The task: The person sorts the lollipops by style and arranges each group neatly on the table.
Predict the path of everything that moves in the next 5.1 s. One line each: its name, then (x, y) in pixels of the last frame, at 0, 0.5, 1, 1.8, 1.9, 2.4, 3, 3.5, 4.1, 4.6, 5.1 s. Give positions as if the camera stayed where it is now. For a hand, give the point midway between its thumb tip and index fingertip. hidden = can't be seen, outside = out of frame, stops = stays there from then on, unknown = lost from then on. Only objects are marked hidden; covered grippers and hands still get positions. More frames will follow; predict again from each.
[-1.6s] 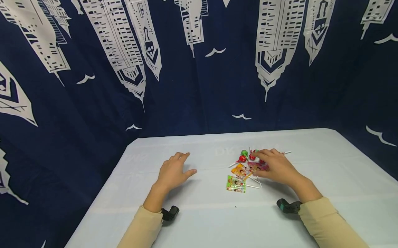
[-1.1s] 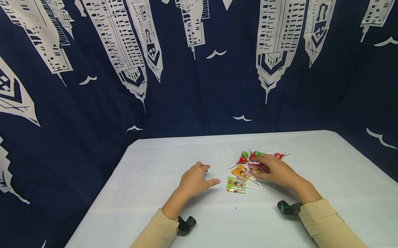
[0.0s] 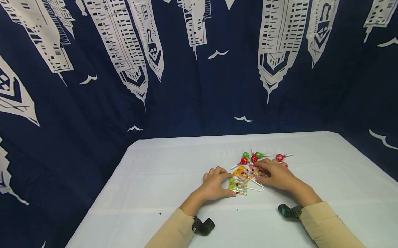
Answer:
flat lollipop in green wrapper: (238, 187) (238, 188) (237, 189) (233, 190) (232, 189) (225, 182) (207, 175) (194, 169) (193, 167) (192, 165) (191, 164)
left hand: (239, 185) (240, 186) (238, 187) (234, 183) (233, 181) (225, 174) (208, 167) (198, 160) (196, 160) (195, 166) (192, 163)

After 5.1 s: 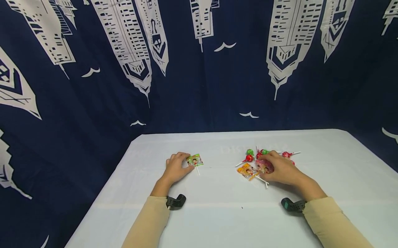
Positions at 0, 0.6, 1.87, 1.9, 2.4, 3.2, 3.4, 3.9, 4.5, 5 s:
flat lollipop in pink wrapper: (264, 167) (263, 158) (211, 155) (210, 155) (204, 156) stops
right hand: (263, 167) (261, 159) (210, 155) (210, 155) (206, 156) (201, 155) (202, 155) (206, 153) (219, 152) (233, 160)

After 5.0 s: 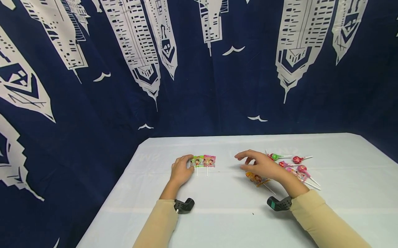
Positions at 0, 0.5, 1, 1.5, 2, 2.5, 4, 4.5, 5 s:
flat lollipop in orange wrapper: (256, 178) (256, 178) (256, 178) (258, 178) (258, 177) (256, 174) (230, 158) (224, 159) (218, 160)
right hand: (242, 163) (254, 170) (258, 174) (257, 179) (256, 179) (255, 178) (230, 160) (224, 160) (219, 161)

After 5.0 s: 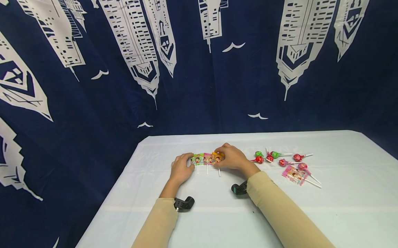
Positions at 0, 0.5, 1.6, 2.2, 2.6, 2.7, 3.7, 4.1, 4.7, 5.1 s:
right hand: (219, 159) (219, 160) (222, 157) (230, 154) (240, 152) (241, 153) (270, 161) (279, 167) (294, 171) (297, 174)

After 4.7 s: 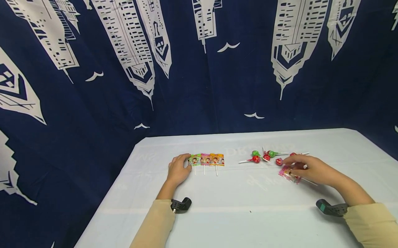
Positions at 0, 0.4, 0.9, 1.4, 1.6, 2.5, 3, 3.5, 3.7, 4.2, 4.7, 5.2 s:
flat lollipop in pink wrapper: (291, 174) (291, 174) (291, 174) (287, 174) (287, 174) (286, 174) (285, 172) (284, 167) (281, 163) (273, 157) (256, 153) (234, 152)
right hand: (290, 169) (293, 173) (295, 175) (288, 174) (286, 175) (284, 175) (283, 173) (282, 168) (280, 164) (272, 159) (254, 153) (235, 152)

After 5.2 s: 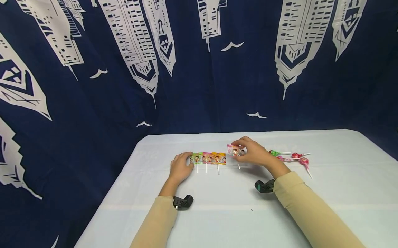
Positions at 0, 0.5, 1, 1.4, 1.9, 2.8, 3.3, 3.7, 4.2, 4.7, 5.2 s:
flat lollipop in pink wrapper: (236, 151) (229, 153) (229, 156) stops
left hand: (197, 158) (197, 158) (197, 157) (197, 158) (197, 157) (196, 154) (217, 146) (245, 148) (261, 154) (261, 158) (263, 160)
right hand: (237, 152) (231, 153) (230, 156) (230, 157) (230, 155) (249, 143) (271, 143) (272, 148) (266, 147) (262, 151) (261, 153)

